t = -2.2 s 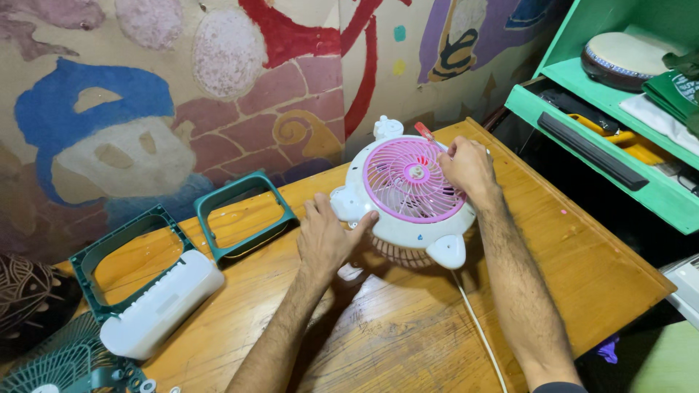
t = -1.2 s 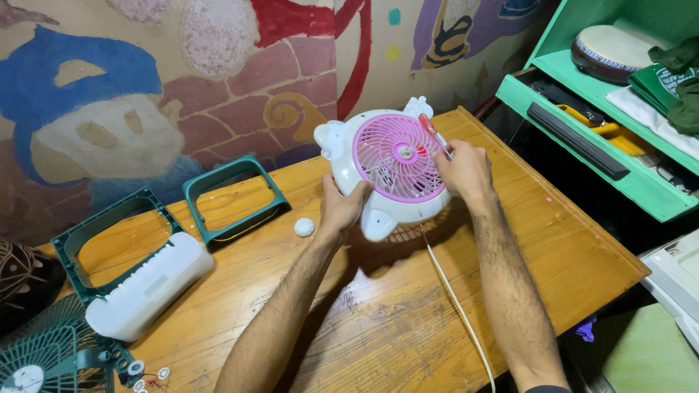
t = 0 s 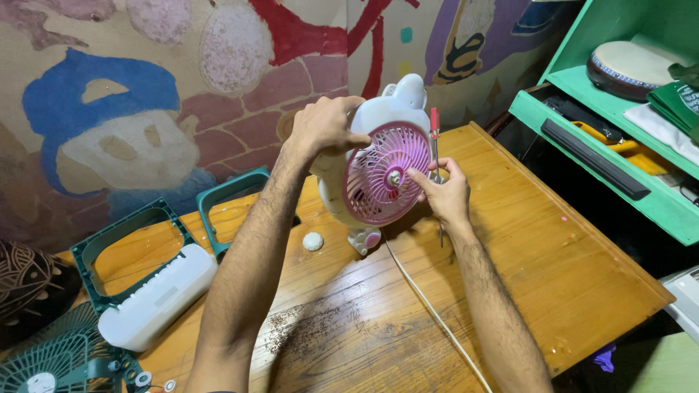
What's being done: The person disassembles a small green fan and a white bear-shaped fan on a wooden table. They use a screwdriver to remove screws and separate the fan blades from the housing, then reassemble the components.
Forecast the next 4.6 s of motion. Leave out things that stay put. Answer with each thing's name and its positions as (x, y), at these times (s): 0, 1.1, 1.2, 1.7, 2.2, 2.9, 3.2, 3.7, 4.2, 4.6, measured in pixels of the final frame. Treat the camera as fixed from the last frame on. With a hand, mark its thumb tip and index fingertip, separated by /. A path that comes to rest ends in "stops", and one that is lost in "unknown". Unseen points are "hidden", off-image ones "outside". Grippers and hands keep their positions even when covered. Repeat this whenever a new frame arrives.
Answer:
white and pink bear-shaped fan: (377, 167) (388, 178) stops
long red-handled screwdriver: (437, 175) (458, 189) (470, 186) (462, 202) (428, 248) (435, 274) (441, 280) (453, 286) (444, 269) (452, 277)
left hand: (369, 145)/(365, 108) (386, 169)/(386, 116) (384, 168)/(387, 129) (410, 246)/(410, 241) (374, 233)/(375, 223) (393, 228)/(380, 220) (401, 227)/(389, 217) (420, 236)/(409, 222) (439, 257)/(438, 249) (445, 264)/(444, 258)
right hand: (411, 171)/(428, 169) (453, 169)/(445, 183) (476, 172)/(460, 182) (468, 201)/(454, 199) (442, 251)/(435, 250) (442, 291)/(431, 269) (451, 299)/(439, 269) (462, 307)/(451, 273) (466, 307)/(456, 275) (473, 314)/(463, 281)

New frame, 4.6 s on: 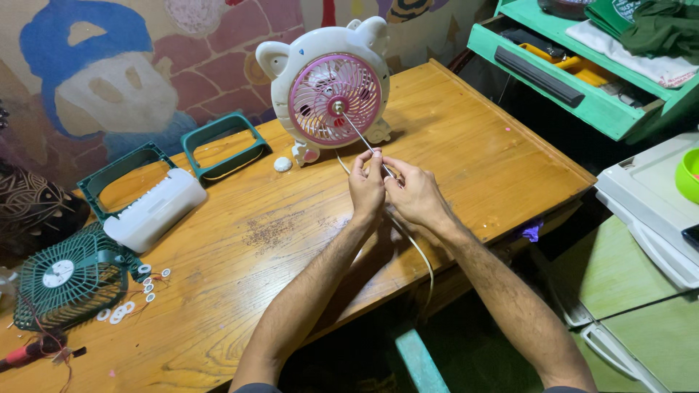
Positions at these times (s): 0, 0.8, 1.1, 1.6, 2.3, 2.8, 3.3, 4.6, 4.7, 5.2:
white and pink bear-shaped fan: (333, 94) (333, 94) (333, 94) (333, 94) (333, 94) (333, 94) (331, 85) (303, 88) (303, 90) (327, 106)
long red-handled screwdriver: (379, 158) (373, 153) (372, 152) (373, 150) (370, 143) (376, 136) (374, 143) (372, 77) (361, 84) (328, 56)
left hand: (376, 153)/(379, 151) (372, 148)/(374, 147) (371, 144)/(373, 145) (370, 140)/(373, 144) (365, 138)/(369, 143) (346, 131)/(334, 133) (322, 137)/(284, 136) (288, 121)/(280, 132) (287, 122)/(279, 134) (295, 121)/(292, 137)
right hand: (389, 177)/(384, 156) (384, 171)/(377, 150) (383, 166)/(377, 147) (383, 162)/(371, 150) (374, 170)/(374, 139) (386, 145)/(381, 133) (380, 150)/(378, 137) (392, 103)/(386, 98) (380, 108)/(376, 95) (342, 97)/(335, 83)

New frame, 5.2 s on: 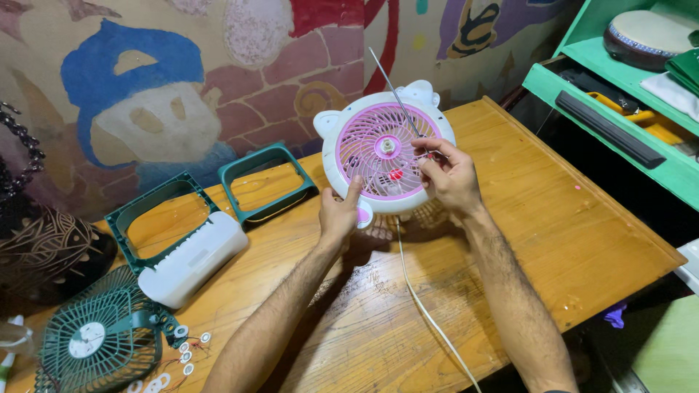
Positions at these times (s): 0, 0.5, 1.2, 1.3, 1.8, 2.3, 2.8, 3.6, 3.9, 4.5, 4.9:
long red-handled screwdriver: (408, 117) (405, 117) (432, 108) (432, 106) (426, 84) (391, 40) (405, 39) (415, 52) (424, 52) (413, 47) (403, 45)
small round white and metal hub piece: (388, 145) (388, 145) (388, 145) (388, 145) (388, 145) (380, 110) hidden hidden hidden hidden hidden
left hand: (358, 178)/(348, 191) (360, 172)/(352, 186) (355, 163)/(326, 139) (357, 158)/(342, 124) (370, 156)/(386, 131) (386, 122)/(385, 113) (389, 110)/(392, 105) (399, 115)/(398, 109) (402, 116)/(399, 108) (398, 117)/(396, 111) (393, 116)/(392, 110)
right hand: (420, 163)/(413, 146) (414, 159)/(406, 127) (467, 82)/(450, 91) (464, 79)/(448, 88) (449, 49)/(435, 64) (383, 68)/(381, 60) (396, 60)/(397, 48) (408, 70)/(405, 59) (412, 70)/(414, 63) (430, 6)/outside outside/(402, 14)

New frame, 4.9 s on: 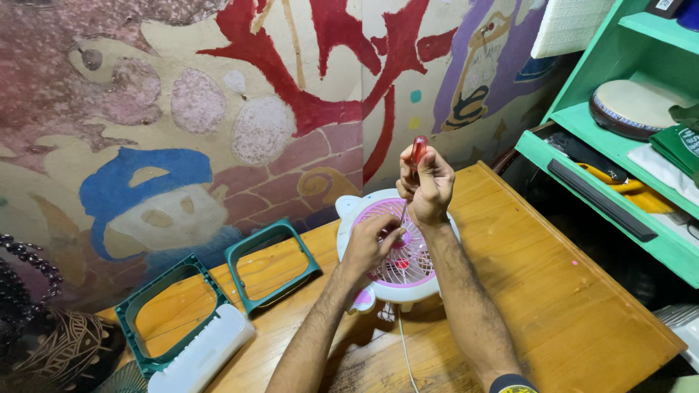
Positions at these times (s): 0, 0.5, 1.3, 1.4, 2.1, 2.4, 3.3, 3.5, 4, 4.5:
long red-handled screwdriver: (411, 188) (404, 190) (403, 186) (402, 187) (405, 187) (408, 188) (407, 186) (400, 191) (404, 187) (427, 179)
left hand: (402, 232)/(400, 226) (405, 237)/(399, 233) (399, 230)/(402, 223) (400, 230)/(401, 225) (408, 230)/(403, 222) (400, 229)/(408, 220) (405, 233)/(403, 224) (404, 235)/(392, 233) (406, 238)/(390, 234) (392, 251)/(402, 235)
right hand: (430, 155)/(408, 159) (415, 162)/(399, 166) (404, 167)/(400, 155) (405, 166)/(398, 163) (412, 165)/(397, 162) (416, 164)/(399, 163) (401, 178)/(404, 177) (402, 182)/(391, 187) (409, 182)/(399, 189) (440, 169)/(423, 177)

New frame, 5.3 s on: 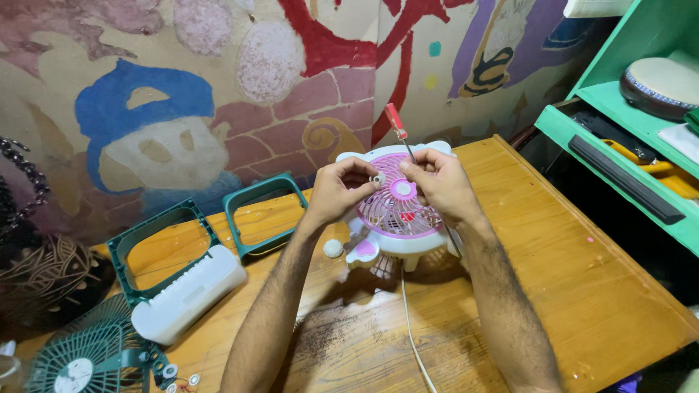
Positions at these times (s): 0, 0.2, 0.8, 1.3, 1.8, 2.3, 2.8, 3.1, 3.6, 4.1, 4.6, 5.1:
long red-handled screwdriver: (423, 177) (405, 204) (329, 253) (257, 253) (210, 209) (217, 205) (207, 214) (206, 219) (172, 246) (187, 236) (174, 266) (180, 265)
small round white and metal hub piece: (379, 178) (368, 194) (302, 248) (242, 256) (179, 235) (161, 232) (150, 235) (144, 235) (112, 239) (96, 245) (86, 246) (97, 246)
left hand: (378, 187)/(375, 175) (367, 203)/(362, 191) (295, 256)/(294, 236) (222, 259)/(235, 245) (165, 242)/(173, 236) (149, 238)/(155, 233) (141, 243)/(147, 230) (142, 241)/(141, 233) (116, 245)/(111, 240) (101, 251)/(90, 247) (86, 248)/(82, 244) (86, 253)/(91, 242)
right hand: (404, 164)/(402, 166) (382, 193)/(379, 193) (306, 247)/(306, 250) (238, 240)/(234, 244) (207, 199)/(209, 199) (209, 201)/(216, 198) (202, 212)/(211, 208) (201, 218)/(209, 214) (183, 264)/(166, 241) (201, 227)/(200, 233) (189, 266)/(178, 252) (196, 268)/(184, 263)

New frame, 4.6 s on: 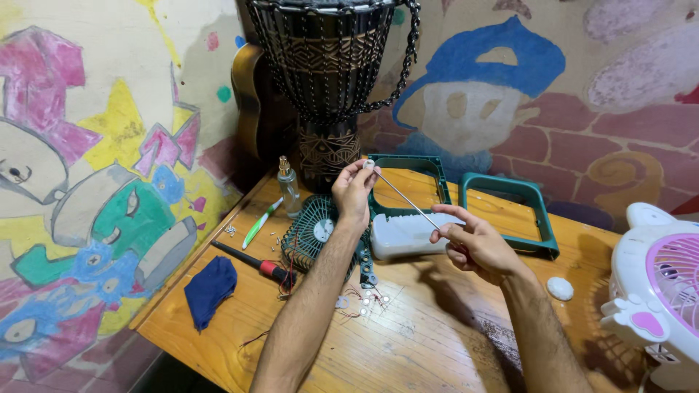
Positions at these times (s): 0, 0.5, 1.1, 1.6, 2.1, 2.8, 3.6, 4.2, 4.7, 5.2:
long red-handled screwdriver: (428, 219) (431, 221) (428, 220) (434, 221) (439, 222) (431, 224) (443, 236) (462, 240) (470, 239) (452, 237)
small round white and metal hub piece: (369, 165) (372, 169) (368, 169) (372, 168) (374, 171) (379, 175) (391, 182) (403, 185) (409, 187) (410, 182)
left hand: (369, 167)/(367, 162) (365, 170)/(370, 164) (366, 171)/(368, 165) (369, 170)/(370, 163) (372, 171)/(372, 165) (376, 175)/(377, 169) (388, 181)/(389, 175) (400, 187)/(402, 179) (407, 187)/(408, 178) (408, 187)/(405, 175)
right hand: (444, 227)/(434, 210) (443, 232)/(432, 222) (442, 234)/(436, 220) (440, 227)/(446, 233) (442, 229)/(448, 231) (435, 234)/(438, 233) (437, 234)/(443, 243) (444, 228)/(451, 233) (445, 220)/(451, 223) (439, 226)/(440, 222)

